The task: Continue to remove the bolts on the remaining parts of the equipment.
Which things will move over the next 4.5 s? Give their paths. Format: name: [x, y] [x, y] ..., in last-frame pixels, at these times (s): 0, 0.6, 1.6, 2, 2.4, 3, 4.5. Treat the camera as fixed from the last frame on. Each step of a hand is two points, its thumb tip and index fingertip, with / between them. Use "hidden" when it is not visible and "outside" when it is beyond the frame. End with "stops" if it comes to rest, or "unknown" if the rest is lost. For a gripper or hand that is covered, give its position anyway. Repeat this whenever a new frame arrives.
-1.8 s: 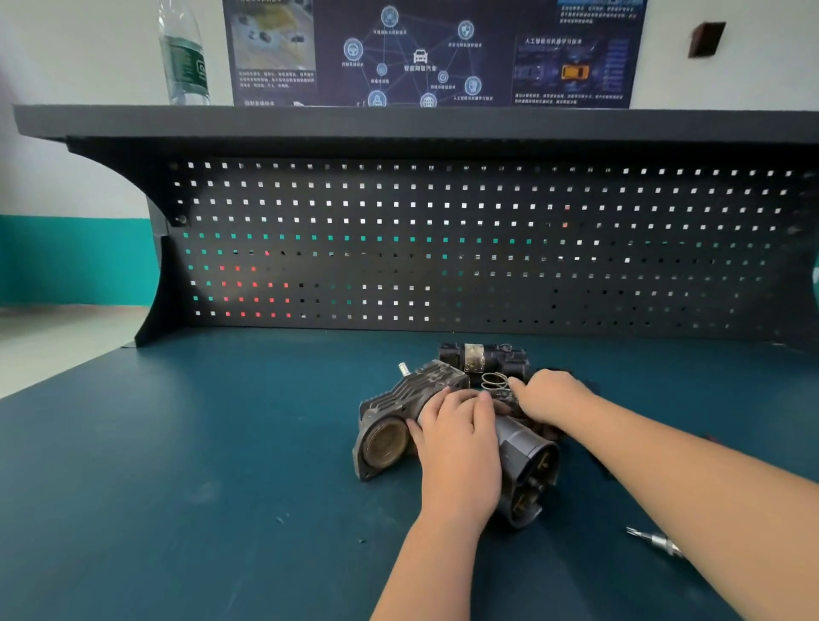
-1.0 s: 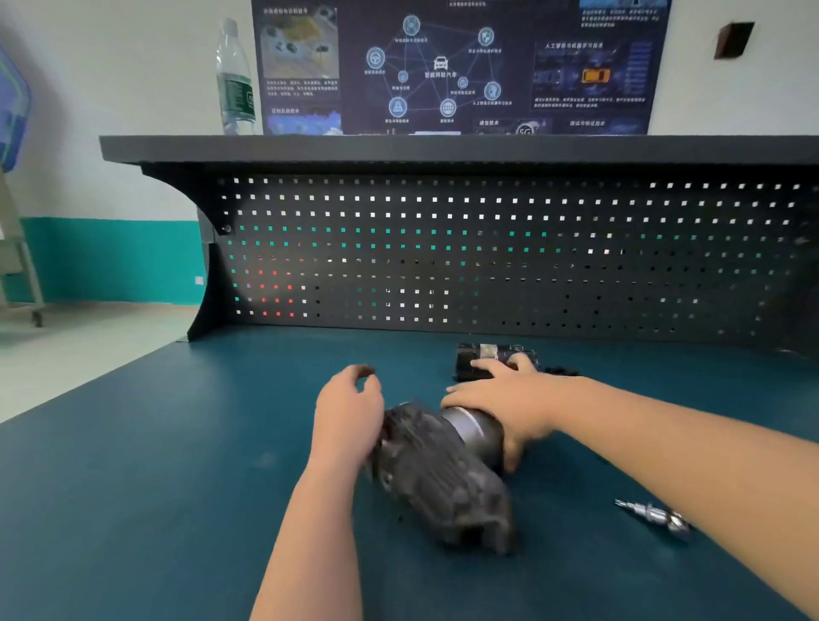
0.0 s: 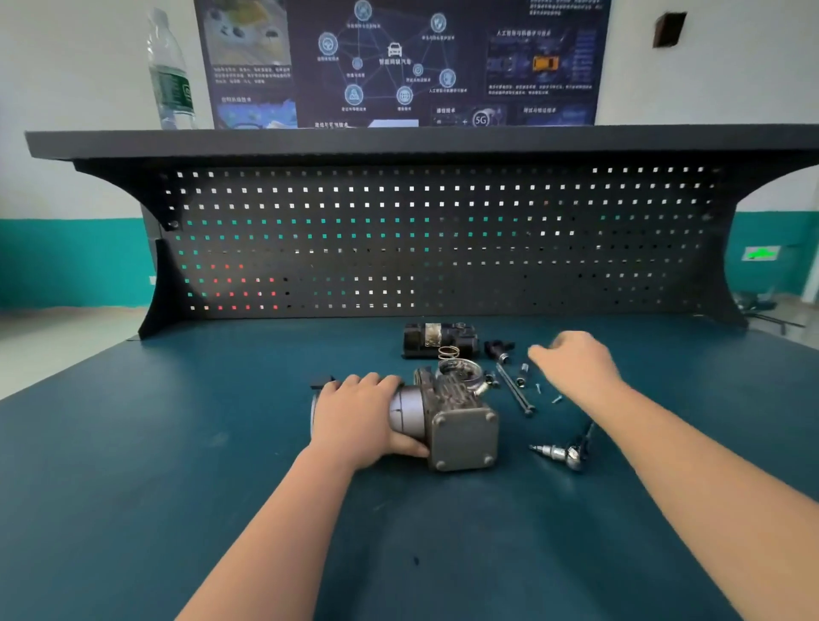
red-handled ratchet wrench with bit socket: [591, 424] [597, 390] [574, 373] [575, 384] [577, 388] [569, 386] [573, 392]
left hand: [430, 449]/[401, 378] [429, 437]/[395, 372] [509, 413]/[540, 431] [512, 417]/[533, 433] [509, 408]/[528, 432] [486, 410]/[469, 367] [479, 402]/[466, 367]
right hand: [529, 349]/[542, 367] [582, 392]/[587, 406] [544, 352]/[540, 392] [549, 369]/[534, 402] [554, 370]/[539, 397] [562, 360]/[545, 387] [574, 369]/[565, 373]

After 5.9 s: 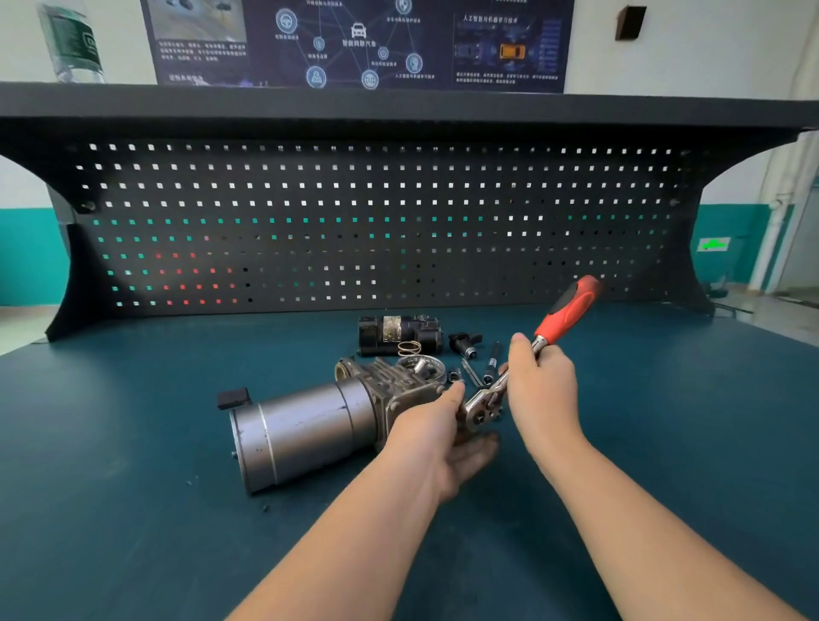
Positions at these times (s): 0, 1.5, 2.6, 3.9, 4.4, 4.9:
silver motor and compressor housing assembly: [343, 417] [327, 440] [312, 473] [305, 474] stops
red-handled ratchet wrench with bit socket: [534, 350] [528, 344] [522, 348] [520, 398] [520, 356] [520, 426]
left hand: [470, 384]/[475, 409] [413, 418]/[383, 367] [451, 452]/[451, 419] [422, 442]/[449, 421] [421, 445]/[468, 424] [449, 446]/[460, 420]
right hand: [520, 333]/[512, 364] [508, 321]/[514, 357] [507, 316]/[505, 358] [509, 378]/[512, 393] [507, 318]/[506, 365] [522, 394]/[505, 412]

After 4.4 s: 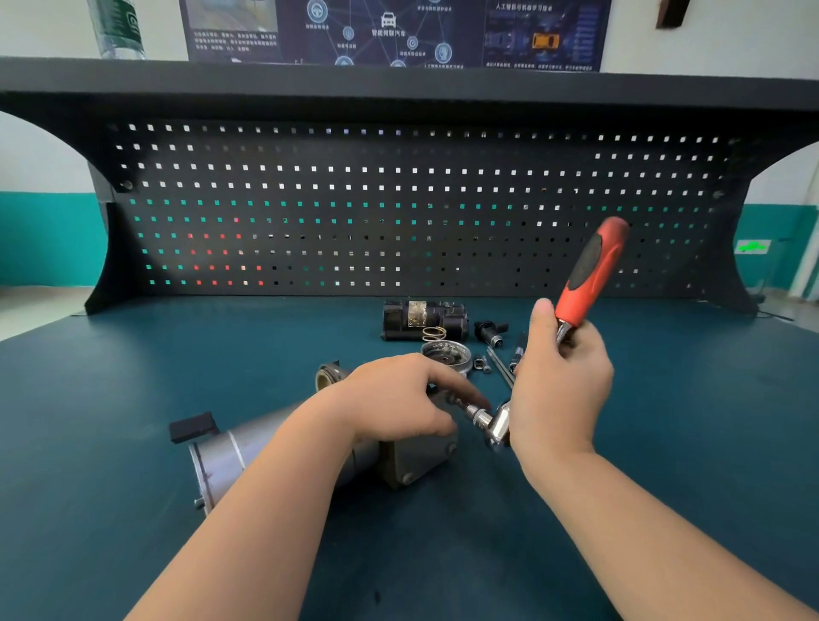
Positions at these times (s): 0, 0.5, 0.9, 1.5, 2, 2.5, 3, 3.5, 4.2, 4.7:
red-handled ratchet wrench with bit socket: [559, 335] [550, 413] [538, 314] [553, 342] [551, 348] [522, 324] [544, 368] [532, 317] [535, 371] [540, 340]
left hand: [450, 424]/[500, 404] [479, 426]/[490, 402] [453, 422]/[498, 391] [440, 420]/[473, 365] [446, 413]/[475, 389] [491, 376]/[506, 428] [490, 397]/[497, 403] [492, 393]/[510, 399] [495, 398]/[506, 403] [485, 394]/[500, 397]
right hand: [547, 296]/[543, 345] [553, 380]/[535, 398] [522, 287]/[516, 323] [552, 309]/[533, 331] [550, 310]/[526, 340] [506, 308]/[503, 326] [540, 346]/[531, 365] [514, 309]/[513, 338] [525, 344]/[522, 365] [530, 325]/[523, 348]

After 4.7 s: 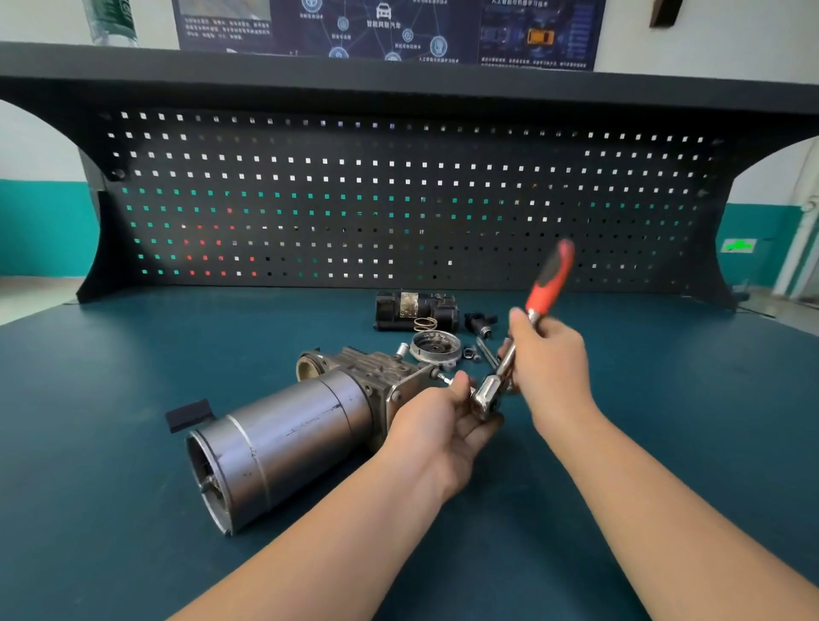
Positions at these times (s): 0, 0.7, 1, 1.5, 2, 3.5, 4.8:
red-handled ratchet wrench with bit socket: [525, 328] [519, 353] [480, 312] [492, 306] [493, 304] [521, 355] [523, 313]
left hand: [471, 378]/[486, 381] [478, 378]/[484, 377] [481, 376]/[493, 377] [484, 371]/[493, 377] [484, 368]/[496, 376] [479, 377]/[487, 381] [477, 371]/[488, 380]
right hand: [516, 313]/[509, 335] [509, 334]/[505, 346] [456, 322]/[471, 339] [470, 314]/[475, 326] [472, 307]/[475, 327] [514, 336]/[515, 348] [509, 301]/[498, 322]

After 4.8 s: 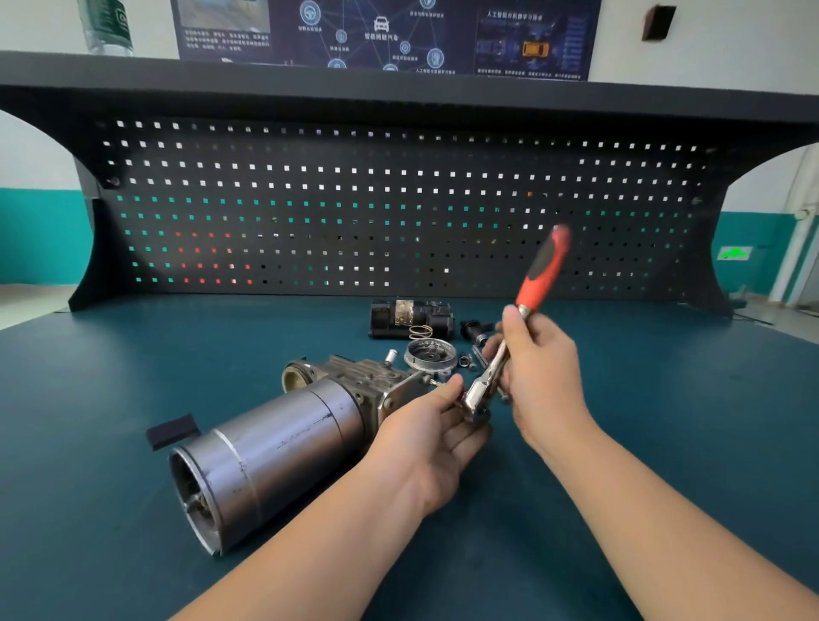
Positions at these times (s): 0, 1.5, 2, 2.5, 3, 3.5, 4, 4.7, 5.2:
red-handled ratchet wrench with bit socket: [518, 320] [516, 353] [506, 310] [466, 314] [519, 348] [405, 367] [506, 374] [465, 316] [512, 309]
left hand: [472, 379]/[484, 388] [473, 389]/[482, 390] [468, 389]/[478, 388] [471, 382]/[480, 385] [465, 391]/[471, 388] [437, 388]/[459, 382] [466, 388]/[476, 388] [467, 387]/[483, 390] [471, 384]/[478, 394]
right hand: [504, 308]/[494, 329] [511, 334]/[509, 346] [487, 305]/[489, 317] [449, 324]/[450, 328] [512, 330]/[511, 342] [400, 378]/[395, 365] [507, 355]/[504, 364] [444, 333]/[440, 336] [497, 304]/[494, 321]

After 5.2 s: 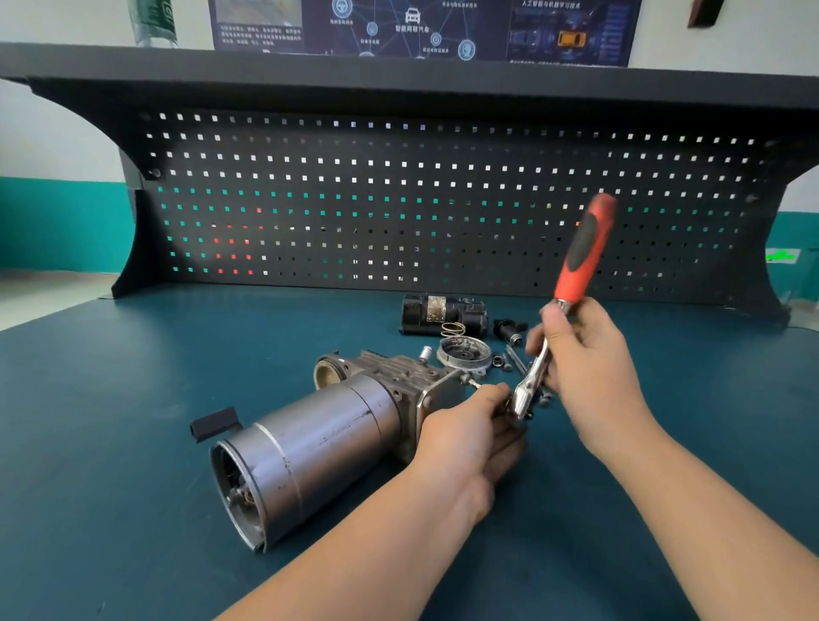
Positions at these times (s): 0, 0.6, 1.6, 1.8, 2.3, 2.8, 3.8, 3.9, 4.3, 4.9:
red-handled ratchet wrench with bit socket: [561, 310] [530, 309] [566, 339] [524, 313] [564, 332] [565, 363] [552, 307] [556, 309] [550, 306] [505, 323]
right hand: [544, 304]/[541, 322] [504, 321]/[507, 326] [551, 321]/[550, 336] [501, 327]/[507, 334] [546, 315]/[548, 330] [554, 342]/[554, 353] [526, 310]/[530, 327] [533, 306]/[536, 325] [524, 311]/[530, 328] [489, 339]/[501, 345]

